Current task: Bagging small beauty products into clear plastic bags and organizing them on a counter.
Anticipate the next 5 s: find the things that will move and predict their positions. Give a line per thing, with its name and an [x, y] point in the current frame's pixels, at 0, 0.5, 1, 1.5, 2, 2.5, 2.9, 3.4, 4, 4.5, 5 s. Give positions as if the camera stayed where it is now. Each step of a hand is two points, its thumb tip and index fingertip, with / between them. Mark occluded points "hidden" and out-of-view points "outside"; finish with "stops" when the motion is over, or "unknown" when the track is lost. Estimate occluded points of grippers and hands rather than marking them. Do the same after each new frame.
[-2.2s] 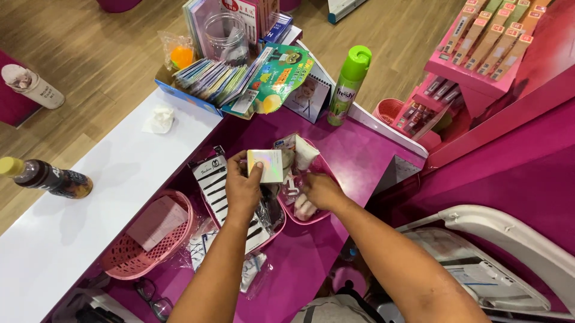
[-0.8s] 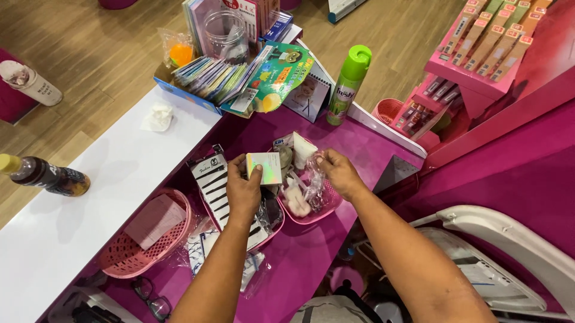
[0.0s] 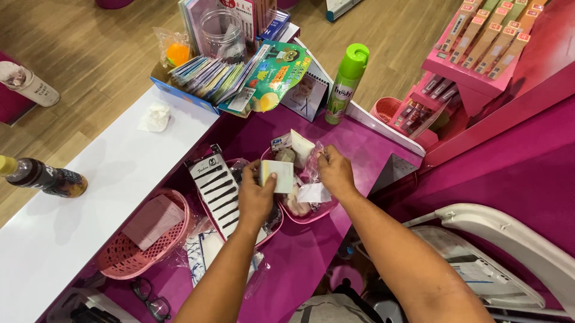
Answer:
small holographic box: [277, 177] [292, 183] [305, 191] [318, 200] [318, 200] [318, 200] [319, 198] [320, 196] [316, 178] [305, 167] [311, 168]
clear plastic bag with white label: [313, 182] [314, 180] [313, 179] [297, 173] [294, 171] [310, 179] [316, 192] [307, 185] hidden hidden hidden
beige cloth: [286, 156] [286, 156] [286, 156] [286, 156] [286, 156] [286, 156] [286, 156] [298, 175] [291, 163] [281, 161] [272, 158]
small white plastic hook: [290, 182] [290, 182] [290, 182] [290, 182] [290, 182] [290, 182] [290, 182] [290, 182] [290, 182] [290, 182] [286, 170]
left hand: [277, 177]/[262, 164] [295, 192]/[285, 173] [301, 186]/[301, 183] [286, 169]/[287, 175] [293, 174]/[279, 165] [307, 192]/[295, 179] [304, 204]/[303, 184] [303, 202]/[306, 183] [272, 182]/[271, 168] [267, 181]/[265, 169] [264, 179]/[260, 168]
right hand: [317, 157]/[318, 160] [322, 151]/[319, 151] [314, 158]/[316, 152] [323, 156]/[311, 162] [300, 174]/[305, 156] [316, 168]/[318, 170] [332, 177]/[321, 172] [318, 182]/[320, 181] [316, 189]/[328, 178] [307, 176]/[315, 163] [288, 201]/[285, 181]

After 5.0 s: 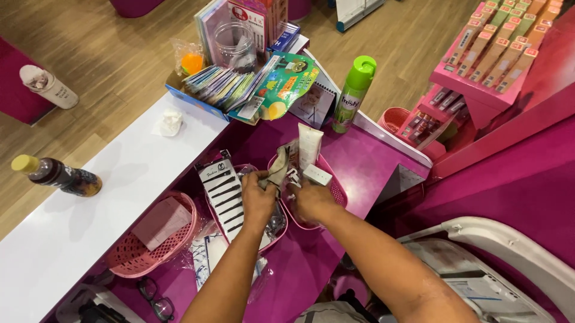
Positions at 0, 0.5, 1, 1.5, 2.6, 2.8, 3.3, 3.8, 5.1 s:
small holographic box: [317, 176] [317, 176] [317, 176] [305, 186] [318, 173] [323, 174] stops
beige cloth: [279, 167] [272, 169] [275, 172] [287, 168] [292, 174] [301, 174] [302, 178] [309, 174] [313, 172]
small white plastic hook: [293, 178] [296, 176] [328, 157] hidden [335, 171] stops
pale pink puff: [308, 214] [308, 214] [308, 214] [308, 214] [316, 189] [318, 188] hidden hidden hidden
left hand: [271, 186]/[267, 175] [263, 187]/[262, 176] [262, 186]/[263, 178] [276, 187]/[274, 177] [284, 189]/[280, 181] [305, 195]/[300, 186] [299, 192]/[294, 179] [311, 204]/[305, 199] [302, 203]/[301, 194]
right hand: [294, 209]/[291, 188] [298, 193]/[300, 187] [330, 164]/[338, 169] [312, 192]/[316, 188] [318, 199]/[313, 174] [315, 202]/[314, 178] [317, 194]/[319, 186] [323, 194]/[322, 181] [326, 192]/[325, 179]

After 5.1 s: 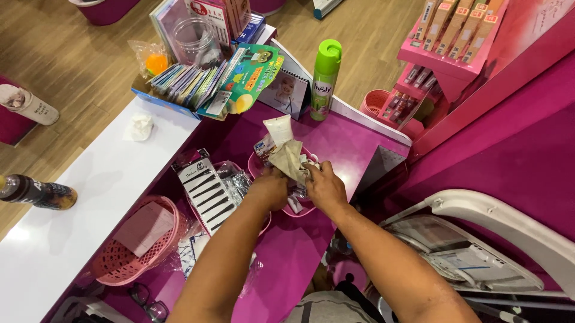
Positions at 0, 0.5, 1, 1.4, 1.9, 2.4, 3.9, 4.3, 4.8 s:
clear plastic bag with white label: hidden hidden hidden hidden [304, 190] [283, 189] [289, 192] stops
beige cloth: [288, 161] [286, 164] [275, 162] [275, 166] [268, 172] stops
left hand: [285, 194]/[284, 185] [269, 178]/[268, 164] [285, 190]/[281, 185] [282, 194]/[277, 189] [310, 205]/[295, 185] [291, 205]/[266, 183] [269, 198]/[274, 207] [269, 199]/[272, 207] [276, 199]/[276, 204]
right hand: [306, 180]/[305, 167] [303, 185]/[301, 171] [297, 188]/[301, 173] [297, 197]/[299, 160] [297, 156]/[289, 158] [291, 160]/[271, 161] [307, 186]/[308, 190] [306, 184]/[305, 188] [301, 182]/[298, 178]

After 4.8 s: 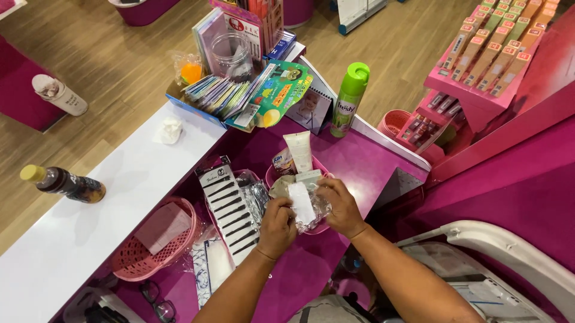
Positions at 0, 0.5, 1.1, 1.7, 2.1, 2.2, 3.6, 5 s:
clear plastic bag with white label: [305, 203] [315, 206] [316, 206] [303, 205] [294, 204] [297, 202] [326, 217] [316, 196]
pink basket of toiletries: [302, 192] [302, 192] [302, 192] [302, 192] [302, 192] [302, 192] [307, 187] [304, 171]
left hand: [291, 212]/[291, 217] [312, 227]/[311, 225] [321, 238]/[320, 223] [286, 201]/[286, 191] [294, 200]/[293, 198] [295, 202]/[294, 202] [318, 216]/[314, 214] [311, 213]/[304, 202]
right hand: [317, 198]/[314, 194] [321, 208]/[313, 188] [308, 207]/[307, 200] [302, 197]/[299, 197] [295, 215]/[291, 200] [296, 216]/[294, 203] [326, 205]/[326, 187] [320, 207]/[328, 195]

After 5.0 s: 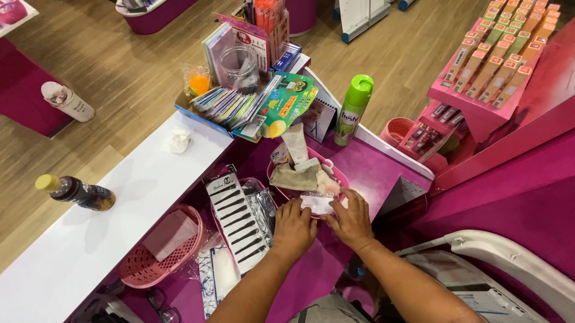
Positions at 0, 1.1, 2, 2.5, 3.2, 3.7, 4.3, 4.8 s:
clear plastic bag with white label: [319, 205] [291, 154] [294, 151] stops
pink basket of toiletries: [307, 180] [295, 144] stops
pink basket of hair clips: [246, 218] [246, 218] [253, 219] [261, 221] [270, 206] [255, 175] [256, 170] [255, 170]
white card of black hair clips: [237, 222] [237, 222] [234, 210] [249, 212] [266, 206] [252, 179] [256, 173] [257, 172]
left hand: [314, 221]/[308, 211] [309, 206]/[302, 190] [262, 222]/[244, 209] [271, 229]/[249, 216] [308, 249]/[277, 209] [284, 205]/[258, 178] [284, 196]/[260, 169] [286, 186]/[257, 167]
right hand: [323, 215]/[331, 203] [296, 161]/[303, 152] [262, 195]/[263, 184] [280, 201]/[279, 195] [287, 181]/[286, 177] [288, 189]/[292, 175] [285, 204]/[285, 183] [281, 209]/[284, 186]

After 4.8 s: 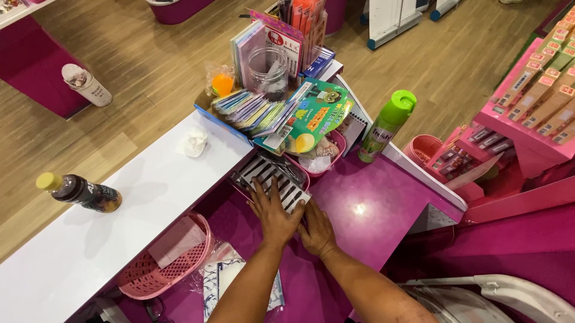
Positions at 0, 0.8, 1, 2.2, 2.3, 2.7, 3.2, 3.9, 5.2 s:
blue marbled packet with white pad: [223, 284] [223, 284] [223, 284] [223, 284] [223, 284] [223, 284] [235, 289] [232, 291] [252, 286]
blue marbled packet: [276, 290] [276, 290] [276, 290] [276, 290] [276, 290] [268, 300] [258, 313] outside [249, 280]
left hand: [304, 202]/[274, 178] [287, 206]/[256, 187] [277, 208]/[246, 193] [319, 264]/[291, 248] [329, 282]/[302, 258] [292, 294]/[275, 279] [251, 318]/[211, 304] outside/[227, 307] [251, 287]/[221, 281]
right hand: [295, 225]/[301, 199] [289, 228]/[298, 198] [303, 223]/[307, 199] [316, 216]/[316, 197] [317, 232]/[315, 213] [290, 260]/[287, 245] [260, 295]/[264, 262] [240, 306]/[239, 301] [275, 290]/[257, 268]

